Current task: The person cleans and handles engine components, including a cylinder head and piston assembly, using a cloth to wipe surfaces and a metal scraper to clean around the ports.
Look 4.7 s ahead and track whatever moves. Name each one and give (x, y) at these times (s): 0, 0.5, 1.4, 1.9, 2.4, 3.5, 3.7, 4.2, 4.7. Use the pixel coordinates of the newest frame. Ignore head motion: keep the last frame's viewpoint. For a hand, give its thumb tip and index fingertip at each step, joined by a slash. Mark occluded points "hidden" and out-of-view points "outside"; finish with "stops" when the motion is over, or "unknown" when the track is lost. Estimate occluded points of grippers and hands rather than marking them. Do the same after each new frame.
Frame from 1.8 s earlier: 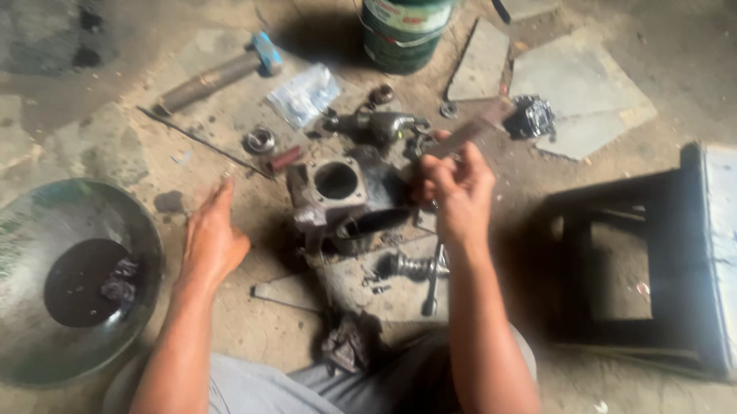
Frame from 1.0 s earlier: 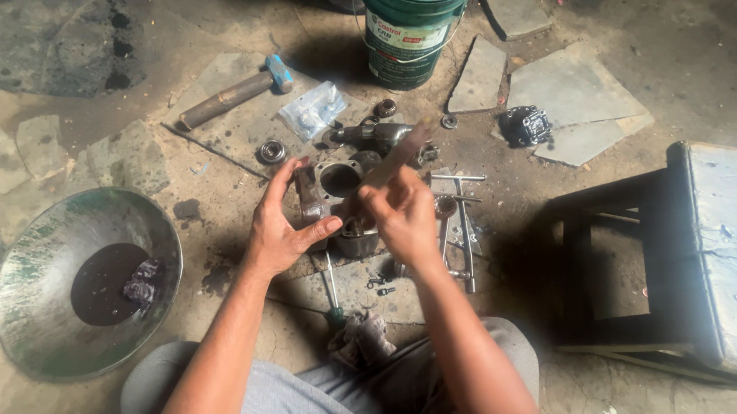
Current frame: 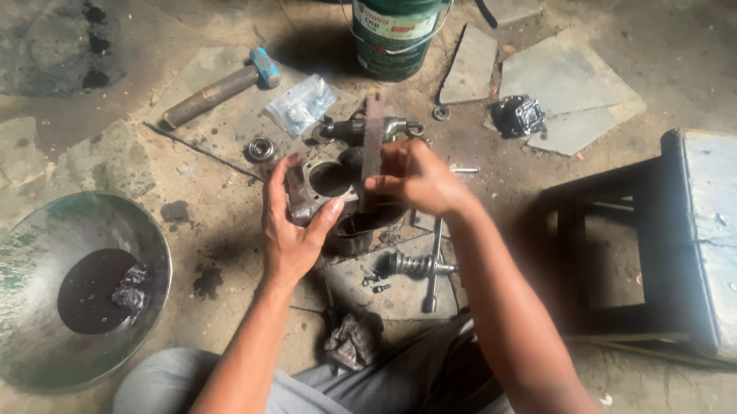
flat metal scraper blade: (372, 149) (439, 146) (444, 174) (466, 180) (467, 202) (470, 235) stops
dark cast metal housing: (346, 195) (349, 198) (343, 197) (341, 198) (336, 190) (330, 185) stops
stained grey cloth: (351, 342) (351, 342) (351, 342) (351, 342) (351, 342) (323, 333) (339, 340) (326, 347) (326, 347)
left hand: (336, 203)/(287, 159) (330, 208)/(288, 160) (327, 209)/(279, 162) (335, 215)/(276, 159) (320, 223)/(260, 171) (312, 331)/(309, 292) (344, 348)/(336, 315) (279, 248)/(267, 239) (268, 227)/(271, 208)
right hand: (369, 183)/(364, 165) (412, 167)/(412, 165) (402, 188)/(402, 193) (442, 211)/(441, 204) (477, 244)/(486, 241) (404, 272)/(383, 258) (438, 194)/(448, 191) (439, 191)/(453, 197) (415, 230)/(405, 226)

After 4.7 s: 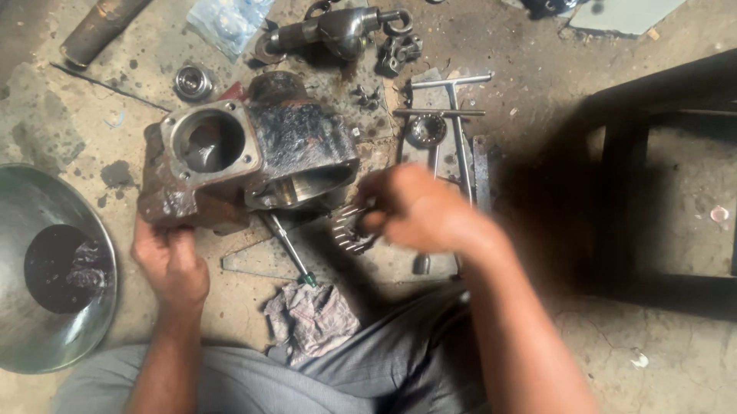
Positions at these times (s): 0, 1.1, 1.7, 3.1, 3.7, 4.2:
dark cast metal housing: (248, 161) (227, 170) (217, 169) (108, 338) stops
steel worm gear shaft: (366, 228) (366, 228) (366, 228) (387, 232) (367, 298) (322, 312)
stained grey cloth: (311, 322) (311, 322) (311, 322) (311, 322) (287, 349) (204, 393)
left hand: (182, 225)/(182, 199) (202, 233)/(213, 216) (202, 230)/(212, 216) (239, 263)/(237, 261) (269, 371)/(266, 371) outside
right hand: (377, 216)/(366, 209) (290, 193)/(294, 212) (302, 209)/(296, 221) (403, 244)/(405, 223) (370, 310)/(369, 282) (341, 301)/(334, 280)

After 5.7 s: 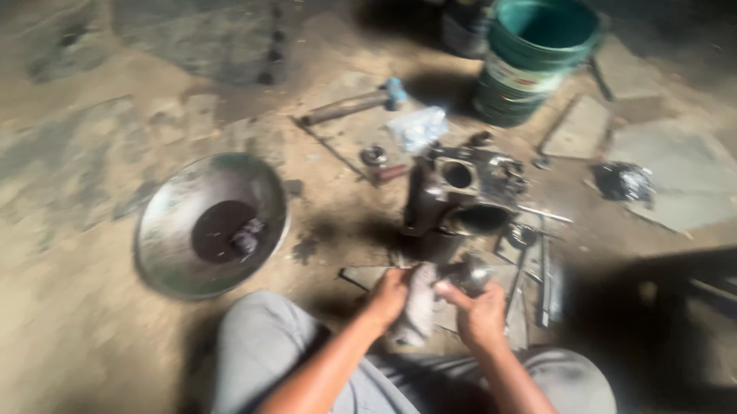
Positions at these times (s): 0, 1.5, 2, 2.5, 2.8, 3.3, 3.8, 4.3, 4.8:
steel worm gear shaft: (468, 277) (448, 257) (387, 223) (369, 220) (391, 236) (395, 253) (406, 248) (397, 260) (419, 253)
stained grey cloth: (416, 304) (393, 325) (398, 297) (409, 257) (383, 260) (397, 285) (388, 277) (415, 286) (399, 251)
left hand: (410, 284)/(421, 279) (422, 305)/(413, 251) (409, 266)/(402, 240) (355, 238)/(373, 231) (352, 244)/(397, 243) (360, 236)/(398, 272) (367, 244)/(411, 267) (369, 239)/(402, 292) (382, 269)/(408, 256)
right hand: (441, 286)/(448, 282) (434, 267)/(442, 260) (391, 331)/(382, 299) (434, 270)/(442, 250) (373, 263)/(383, 249) (398, 272)/(402, 250) (412, 272)/(415, 247) (409, 273)/(414, 249) (405, 255)/(427, 229)

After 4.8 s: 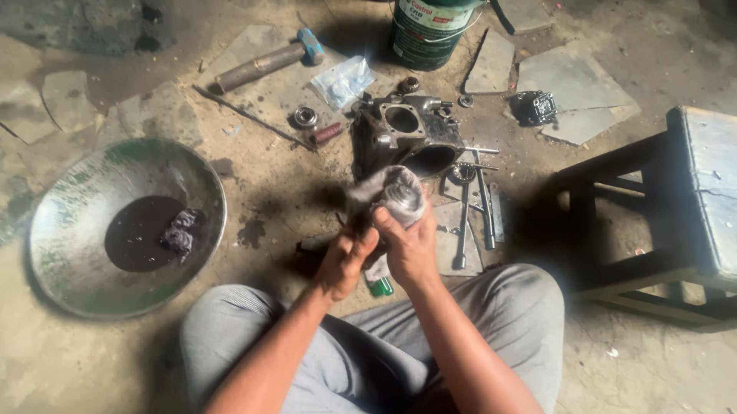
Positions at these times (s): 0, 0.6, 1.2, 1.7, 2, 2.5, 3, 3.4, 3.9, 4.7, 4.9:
steel worm gear shaft: (391, 207) (390, 205) (362, 215) (362, 203) (372, 212) (353, 216) (357, 206) (359, 202) (362, 210) (367, 218) (375, 213)
stained grey cloth: (378, 207) (366, 207) (409, 202) (364, 242) (375, 248) (389, 228) (371, 259) (376, 237) (371, 267) (374, 282) (393, 254)
left hand: (363, 229)/(379, 214) (368, 229)/(386, 244) (326, 199)/(375, 243) (343, 214)/(371, 220) (357, 223)/(376, 227) (334, 208)/(369, 237) (336, 211)/(361, 208) (330, 221)/(357, 215) (337, 220)/(359, 219) (361, 234)/(387, 204) (359, 231)/(382, 217)
right hand: (381, 211)/(395, 183) (377, 221)/(379, 191) (401, 223)/(404, 182) (372, 221)/(359, 217) (384, 212)/(373, 205) (406, 204)/(408, 194) (374, 239)/(368, 229) (349, 253)/(344, 233) (365, 239)/(370, 231) (378, 218)/(379, 212) (398, 222)/(397, 199)

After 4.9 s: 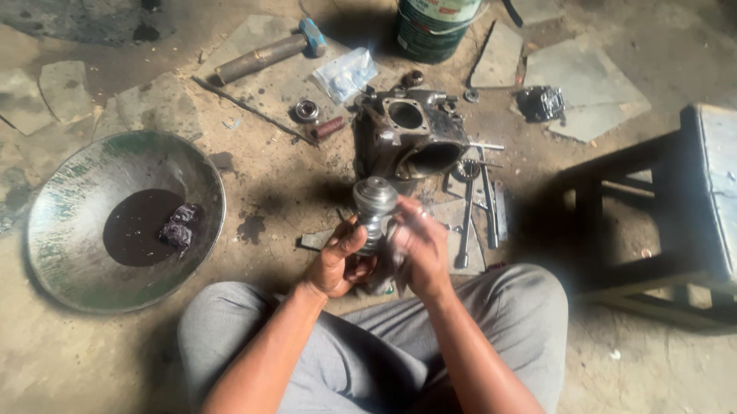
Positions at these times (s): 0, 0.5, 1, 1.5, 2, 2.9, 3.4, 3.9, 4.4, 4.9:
steel worm gear shaft: (372, 216) (363, 220) (341, 236) (333, 222) (349, 239) (342, 224) (347, 228) (356, 243) (358, 255) (368, 245)
stained grey cloth: (389, 259) (372, 272) (402, 252) (362, 268) (382, 277) (366, 233) (372, 258) (387, 276) (390, 282) (382, 282)
left hand: (355, 234)/(380, 220) (349, 218)/(366, 195) (313, 215)/(348, 198) (342, 220)/(334, 194) (341, 242)/(359, 208) (355, 223)/(347, 201) (355, 226)/(351, 205) (351, 242)/(373, 219) (333, 240)/(375, 230) (341, 227)/(370, 206)
right hand: (395, 226)/(394, 203) (358, 225)/(367, 216) (425, 205)/(414, 203) (354, 248)/(361, 240) (372, 243)/(380, 234) (353, 259)/(354, 254) (354, 254)/(364, 245) (364, 261)/(374, 246) (375, 255)/(378, 249) (396, 226)/(390, 220)

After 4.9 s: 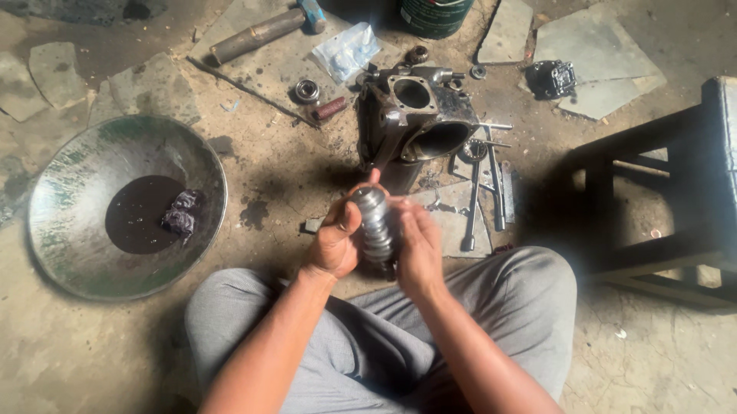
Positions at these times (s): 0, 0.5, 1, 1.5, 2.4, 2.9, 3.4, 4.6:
steel worm gear shaft: (375, 228) (369, 219) (354, 217) (366, 239) (373, 232) (383, 266) (378, 264) (361, 238)
stained grey cloth: (389, 265) (381, 260) (387, 253) (392, 245) (399, 237) (401, 235) (393, 245) (382, 264)
left hand: (348, 209)/(377, 187) (372, 199)/(368, 194) (366, 195)/(350, 207) (366, 213)/(362, 214) (381, 218)/(374, 220) (368, 238)/(379, 229) (368, 227)/(375, 226) (350, 205)/(356, 201)
right hand: (404, 208)/(398, 202) (371, 243)/(384, 203) (378, 235)/(376, 220) (377, 232)/(372, 224) (376, 246)/(389, 230) (383, 244)/(389, 235) (373, 257)/(377, 238) (396, 217)/(372, 219)

